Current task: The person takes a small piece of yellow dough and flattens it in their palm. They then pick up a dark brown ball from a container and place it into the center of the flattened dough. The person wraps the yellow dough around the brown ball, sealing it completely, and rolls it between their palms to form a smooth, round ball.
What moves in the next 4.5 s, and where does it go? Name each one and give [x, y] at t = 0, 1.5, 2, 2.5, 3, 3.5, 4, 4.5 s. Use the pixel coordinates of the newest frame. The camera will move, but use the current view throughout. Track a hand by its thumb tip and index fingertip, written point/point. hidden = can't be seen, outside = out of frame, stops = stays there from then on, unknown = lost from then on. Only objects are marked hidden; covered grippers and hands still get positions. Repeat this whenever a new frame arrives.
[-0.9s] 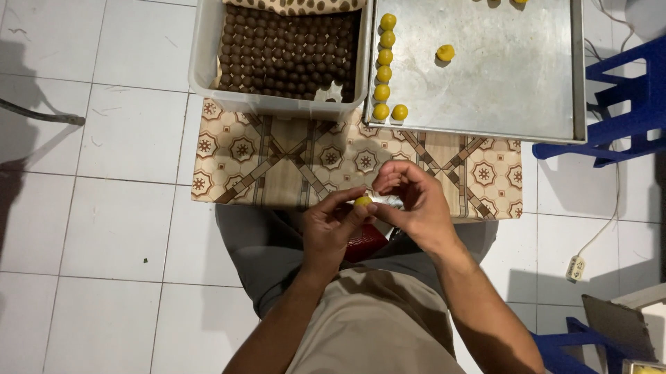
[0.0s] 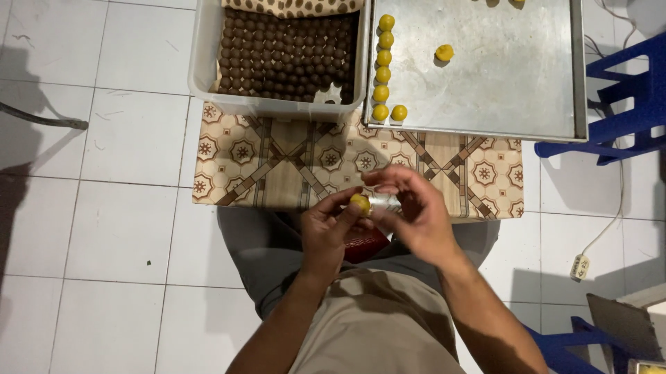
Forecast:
yellow dough ball: [359, 204] hidden [371, 212] [368, 207] [366, 207] [365, 211] [335, 226] hidden
left hand: [357, 203]/[357, 190] [360, 210]/[371, 204] [359, 207]/[371, 195] [359, 209]/[363, 195] [362, 212]/[362, 198] [328, 192]/[359, 190] [308, 180]/[359, 163] [276, 187]/[339, 162]
right hand: [368, 212]/[375, 172] [366, 215]/[374, 198] [376, 211]/[380, 202] [376, 213]/[393, 192] [373, 207]/[382, 198] [361, 217]/[368, 198] [336, 245]/[339, 218] [315, 294]/[312, 259]

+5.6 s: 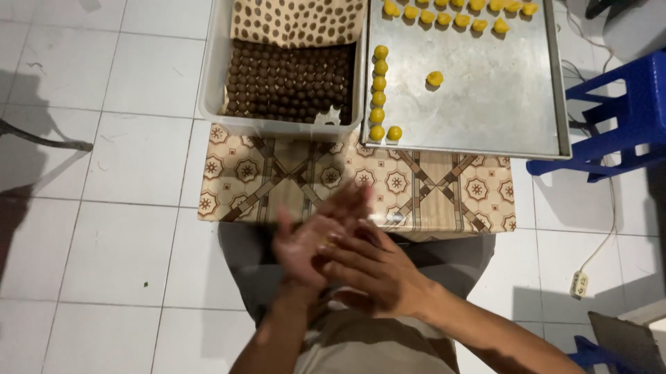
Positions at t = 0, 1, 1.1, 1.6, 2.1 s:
yellow dough ball: [326, 247] [323, 243] [323, 242] [313, 243] [315, 237]
left hand: [280, 207]/[355, 185] [280, 195]/[363, 168] [271, 197]/[351, 167] [267, 200]/[342, 168] [270, 199]/[349, 172]
right hand: [326, 300]/[324, 267] [326, 289]/[319, 261] [323, 296]/[323, 277] [308, 305]/[308, 283] [319, 296]/[314, 274]

